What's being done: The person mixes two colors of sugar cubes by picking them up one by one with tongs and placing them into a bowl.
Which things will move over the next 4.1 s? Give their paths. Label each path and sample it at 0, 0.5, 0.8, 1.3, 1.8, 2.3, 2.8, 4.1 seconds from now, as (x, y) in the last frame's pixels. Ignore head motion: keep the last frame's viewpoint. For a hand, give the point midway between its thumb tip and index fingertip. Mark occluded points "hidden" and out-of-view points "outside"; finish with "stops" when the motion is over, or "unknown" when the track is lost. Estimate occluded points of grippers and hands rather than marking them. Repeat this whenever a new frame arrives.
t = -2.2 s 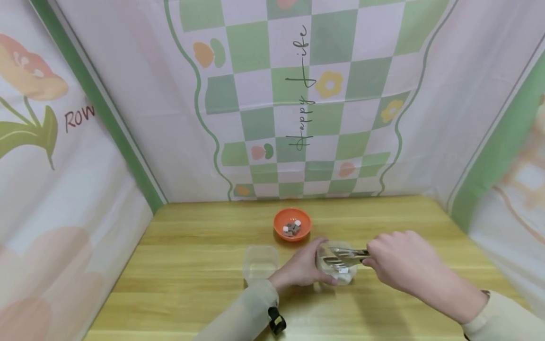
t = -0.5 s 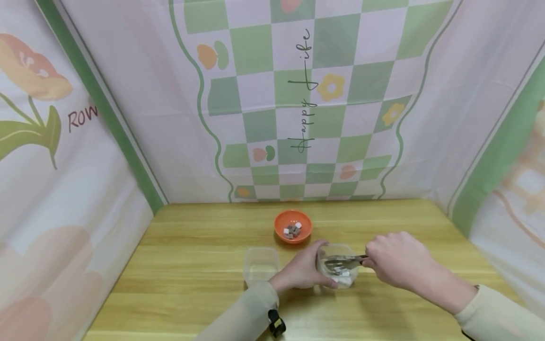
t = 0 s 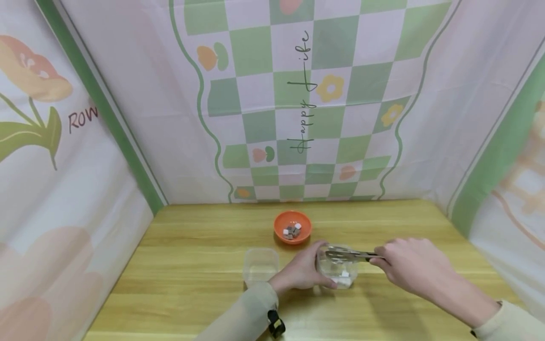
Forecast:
metal tongs: (358, 256) (361, 258) (362, 260) (364, 258) (364, 250) (354, 242) (343, 231) (316, 222)
white sugar cube: hidden hidden hidden (331, 250) (330, 241) (322, 233) hidden hidden
right hand: (388, 265) (395, 271) (396, 272) (399, 272) (402, 267) (387, 257) (375, 244) (344, 231)

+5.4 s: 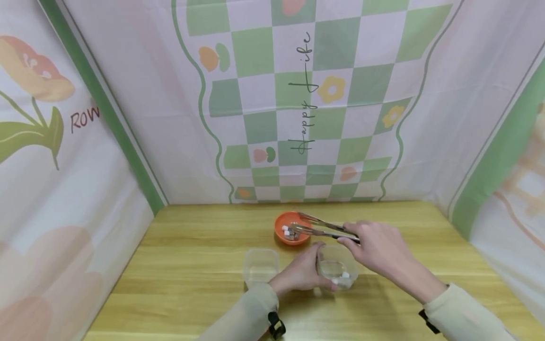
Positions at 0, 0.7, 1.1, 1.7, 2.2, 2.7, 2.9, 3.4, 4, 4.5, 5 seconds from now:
metal tongs: (328, 229) (342, 233) (355, 241) (363, 251) (361, 262) (352, 263) (350, 264) (346, 265) stops
right hand: (352, 234) (369, 241) (380, 249) (392, 259) (389, 268) (379, 266) (376, 265) stops

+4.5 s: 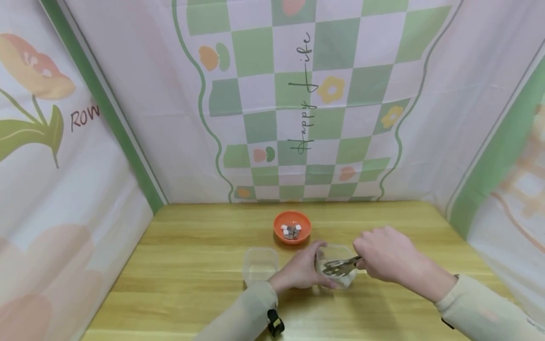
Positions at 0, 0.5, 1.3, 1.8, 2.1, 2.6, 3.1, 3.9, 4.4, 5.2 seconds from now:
metal tongs: (345, 265) (344, 265) (351, 265) (357, 261) (361, 259) (364, 259) (362, 251) (331, 228) (315, 225) (328, 227)
white sugar cube: hidden hidden hidden hidden hidden (333, 252) (328, 244) (304, 224) (293, 224) (291, 239)
right hand: (373, 264) (372, 262) (382, 270) (388, 271) (392, 271) (400, 274) (396, 267) (357, 235) (344, 233) (356, 236)

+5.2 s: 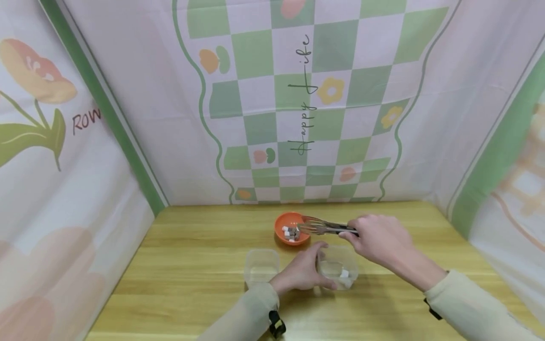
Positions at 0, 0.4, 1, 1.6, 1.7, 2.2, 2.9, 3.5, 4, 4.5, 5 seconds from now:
metal tongs: (329, 227) (343, 232) (356, 240) (354, 260) (352, 262) (347, 265) (345, 267) (347, 256) (346, 261) stops
right hand: (357, 236) (369, 240) (386, 251) (384, 262) (382, 263) (376, 259) stops

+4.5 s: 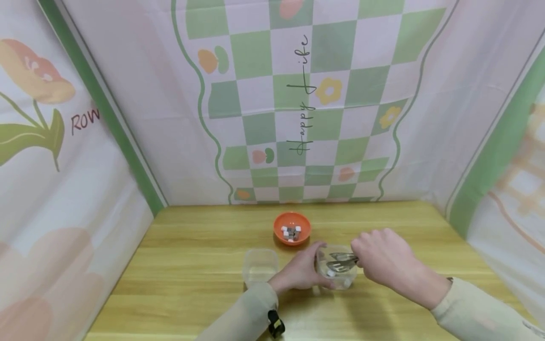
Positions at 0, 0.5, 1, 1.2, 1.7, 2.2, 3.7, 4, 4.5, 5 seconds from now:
metal tongs: (345, 261) (345, 264) (348, 264) (351, 263) (357, 260) (364, 258) (327, 229) (319, 227) (314, 228) (323, 232)
white sugar cube: hidden hidden hidden hidden (330, 260) (333, 253) (301, 227) (294, 226) (290, 234) (290, 234)
right hand: (377, 257) (374, 260) (376, 264) (379, 266) (390, 268) (397, 271) (352, 237) (345, 235) (340, 235) (345, 237)

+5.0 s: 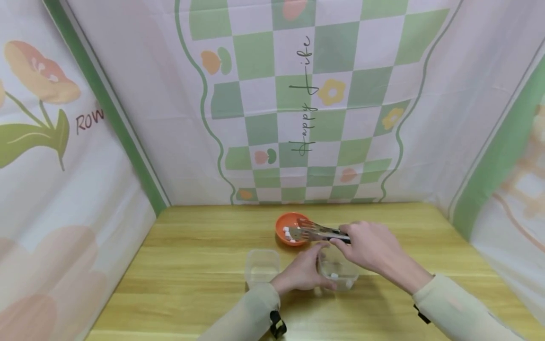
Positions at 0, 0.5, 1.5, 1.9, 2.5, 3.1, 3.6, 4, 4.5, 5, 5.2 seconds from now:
metal tongs: (324, 233) (331, 241) (355, 241) (362, 245) (362, 260) (351, 266) (350, 269) (351, 269) (353, 268) (358, 266) (359, 263)
white sugar cube: (334, 276) (334, 276) (334, 276) (334, 276) (334, 276) hidden hidden hidden (330, 270) (331, 264) (330, 258)
right hand: (347, 238) (357, 248) (382, 251) (389, 254) (394, 271) (381, 270) (378, 271) (380, 272) (383, 272) (389, 275) (392, 275)

